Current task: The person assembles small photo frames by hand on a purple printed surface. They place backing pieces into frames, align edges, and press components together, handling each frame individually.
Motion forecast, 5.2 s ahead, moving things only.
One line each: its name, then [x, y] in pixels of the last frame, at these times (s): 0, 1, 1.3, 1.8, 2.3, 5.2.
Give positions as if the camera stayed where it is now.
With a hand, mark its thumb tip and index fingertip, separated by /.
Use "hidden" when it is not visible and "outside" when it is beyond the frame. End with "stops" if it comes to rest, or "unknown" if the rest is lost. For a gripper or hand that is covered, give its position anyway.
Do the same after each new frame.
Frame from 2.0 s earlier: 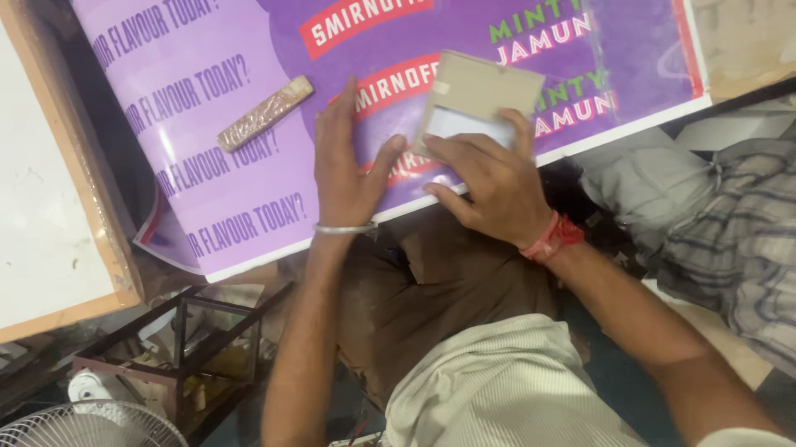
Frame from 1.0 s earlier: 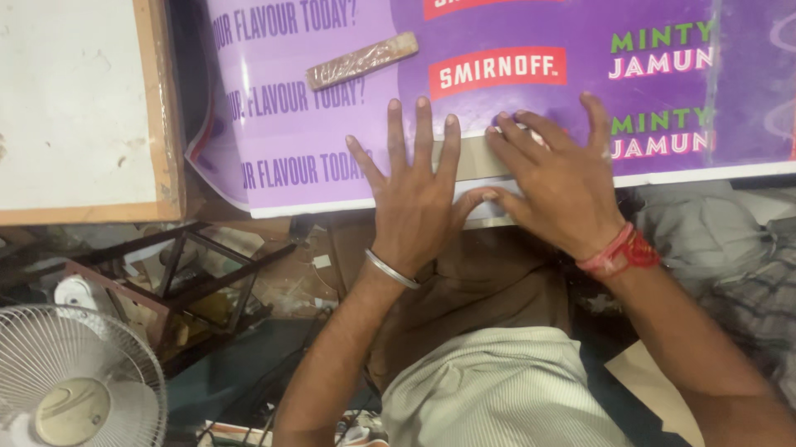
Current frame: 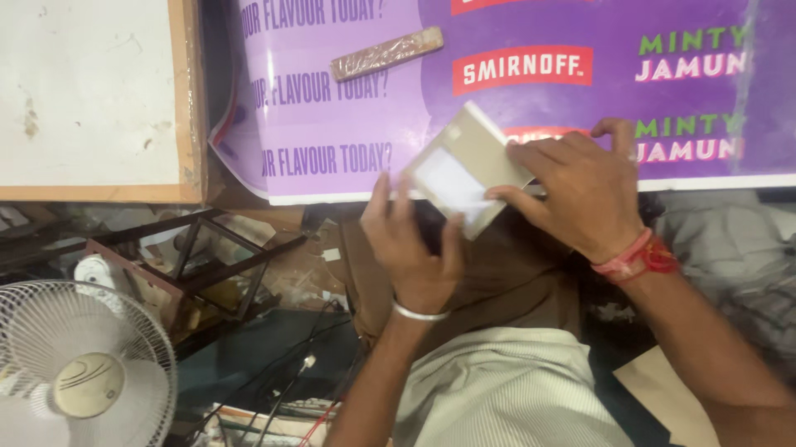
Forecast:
small beige photo frame with white edging: [466, 170] [448, 172] [433, 172] [437, 202] [418, 193] hidden
left hand: [461, 210]/[405, 169] [461, 204]/[405, 148] [421, 190]/[366, 148] [407, 173]/[405, 157] [436, 207]/[376, 158] [460, 111]/[457, 91]
right hand: [492, 191]/[517, 156] [481, 194]/[442, 145] [454, 229]/[456, 133] [486, 233]/[411, 152] [460, 231]/[415, 150] unknown

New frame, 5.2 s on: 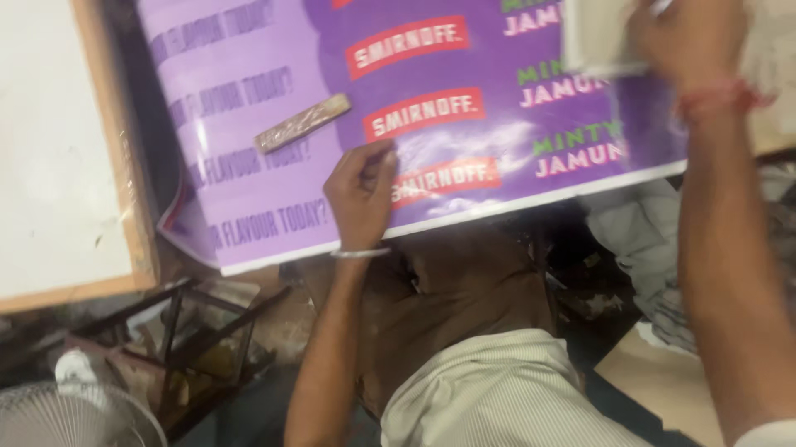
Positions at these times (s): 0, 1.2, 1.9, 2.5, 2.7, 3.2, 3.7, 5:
small beige photo frame with white edging: hidden [439, 154] [460, 151] [447, 195] [460, 193] [477, 194] [457, 198] [450, 208]
left hand: [390, 159]/[384, 142] [423, 146]/[360, 72] [398, 194]/[308, 128] [435, 274]/[389, 194] [429, 268]/[395, 208] [368, 276]/[345, 249] [396, 269]/[401, 265] [461, 283]/[419, 207]

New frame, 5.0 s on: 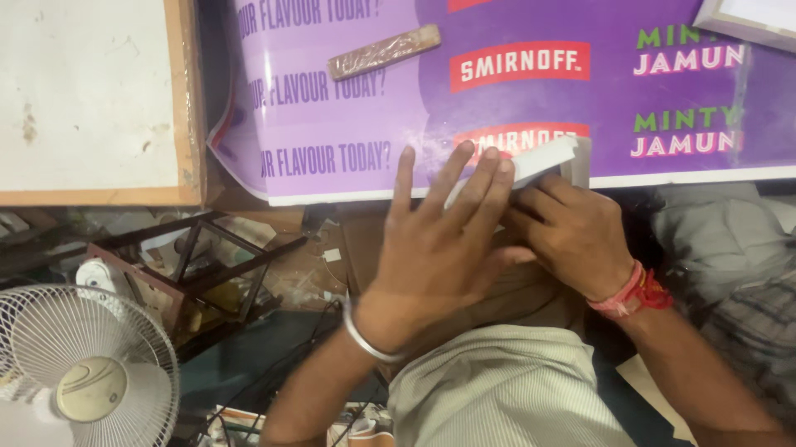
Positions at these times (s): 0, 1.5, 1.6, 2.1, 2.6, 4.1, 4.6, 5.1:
small beige photo frame with white edging: [529, 176] [510, 209] [504, 215] [505, 210] [497, 212] [501, 191] [508, 143] [505, 133]
left hand: [530, 256]/[503, 167] [500, 252]/[501, 196] [513, 260]/[499, 206] [443, 258]/[453, 239] [434, 266]/[427, 255] [467, 165]/[459, 152] [424, 144]/[403, 103] [488, 208]/[436, 155]
right hand: [513, 226]/[500, 208] [498, 254]/[494, 250] [497, 258]/[488, 251] [537, 249]/[502, 240] [542, 247]/[502, 242] [489, 205]/[471, 176] [487, 226]/[486, 181] [485, 203]/[489, 178]

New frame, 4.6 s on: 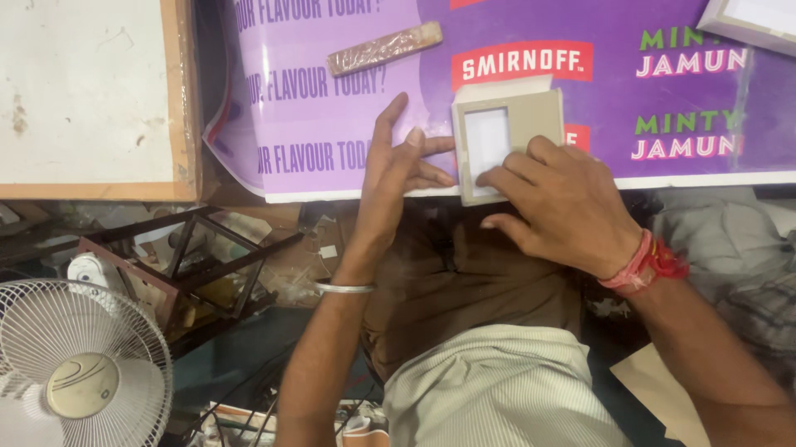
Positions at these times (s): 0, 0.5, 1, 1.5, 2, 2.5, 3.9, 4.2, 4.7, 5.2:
small beige photo frame with white edging: [510, 143] [508, 133] [470, 132] [488, 173] [453, 140] [493, 162] [441, 163] [432, 169] [424, 182] [446, 186]
left hand: [426, 142]/[405, 100] [489, 208]/[438, 154] [465, 116]/[465, 75] [496, 135]/[509, 102] [392, 159]/[368, 127] [481, 168]/[450, 108] [416, 156]/[408, 114] [451, 205]/[396, 158] [395, 202]/[330, 166] [396, 190]/[378, 156]
right hand: [488, 226]/[488, 180] [486, 203]/[491, 178] [492, 214]/[456, 180] [451, 231]/[456, 205] [510, 157]/[530, 94] [484, 119]/[480, 123] [478, 182]/[417, 114] [478, 192]/[425, 144] [448, 226]/[439, 133] [439, 200]/[397, 148]

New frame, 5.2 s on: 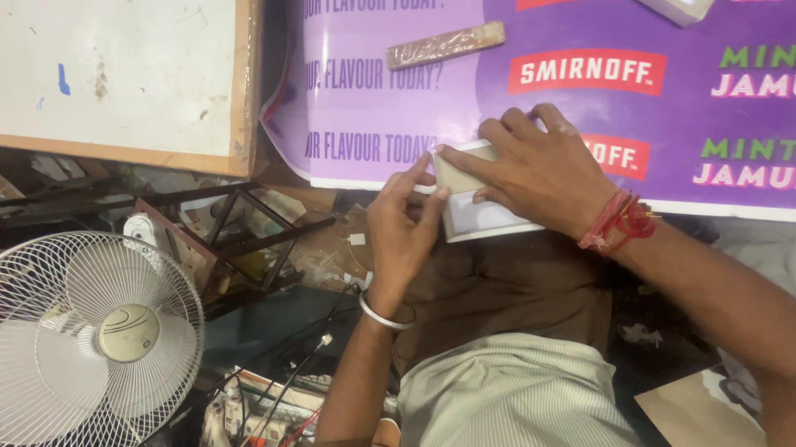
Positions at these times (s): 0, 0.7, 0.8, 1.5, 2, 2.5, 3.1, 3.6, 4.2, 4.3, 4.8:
small beige photo frame with white edging: [491, 190] [491, 194] [491, 192] [494, 194] [493, 193] [477, 183] [484, 186] [483, 188] [480, 189] [481, 189] [483, 170]
left hand: [440, 188]/[427, 152] [433, 174]/[437, 166] [439, 182]/[435, 165] [444, 210]/[436, 211] [455, 222]/[445, 232] [437, 212]/[418, 196] [427, 179]/[428, 172] [428, 174]/[431, 174] [447, 204]/[422, 184] [464, 229]/[443, 212] [446, 227]/[435, 217]
right hand: [482, 202]/[446, 147] [487, 202]/[449, 156] [488, 203]/[448, 155] [486, 205]/[462, 153] [483, 203]/[459, 155] [474, 191]/[498, 138] [486, 182]/[460, 146] [488, 183]/[462, 149] [485, 182]/[459, 145] [484, 184]/[461, 149] [485, 172]/[489, 124]

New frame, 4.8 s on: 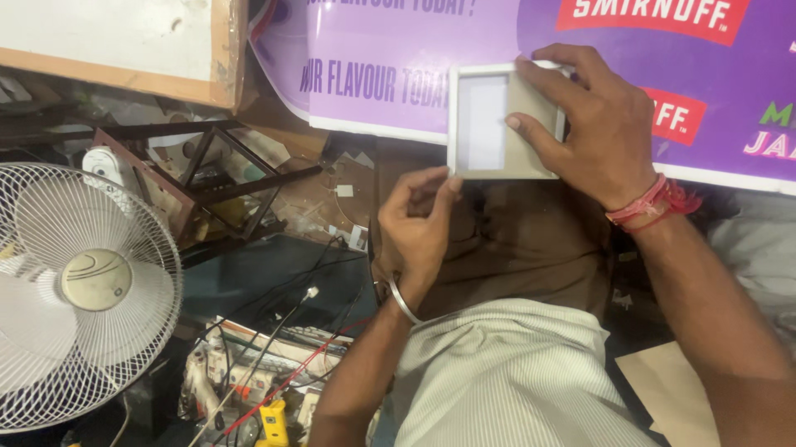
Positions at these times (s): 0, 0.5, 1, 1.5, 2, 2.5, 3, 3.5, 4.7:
small beige photo frame with white edging: [506, 120] [516, 101] [505, 99] [496, 100] outside hidden hidden hidden hidden
small beige photo frame with white edging: hidden hidden hidden hidden outside [628, 63] [644, 56] [622, 42] [581, 99]
left hand: [456, 183]/[444, 170] [454, 149]/[441, 145] [471, 147]/[436, 153] [512, 171]/[436, 133] [558, 5]/outside [590, 44]/outside [607, 85]/[611, 4] [607, 92]/[613, 14] [582, 158]/[542, 67]
right hand: [510, 123]/[522, 66] [520, 175]/[535, 63] [537, 128]/[530, 66] [525, 126]/[524, 69] outside [594, 130]/[608, 54] [600, 111]/outside [600, 106]/outside [588, 144]/[554, 61]

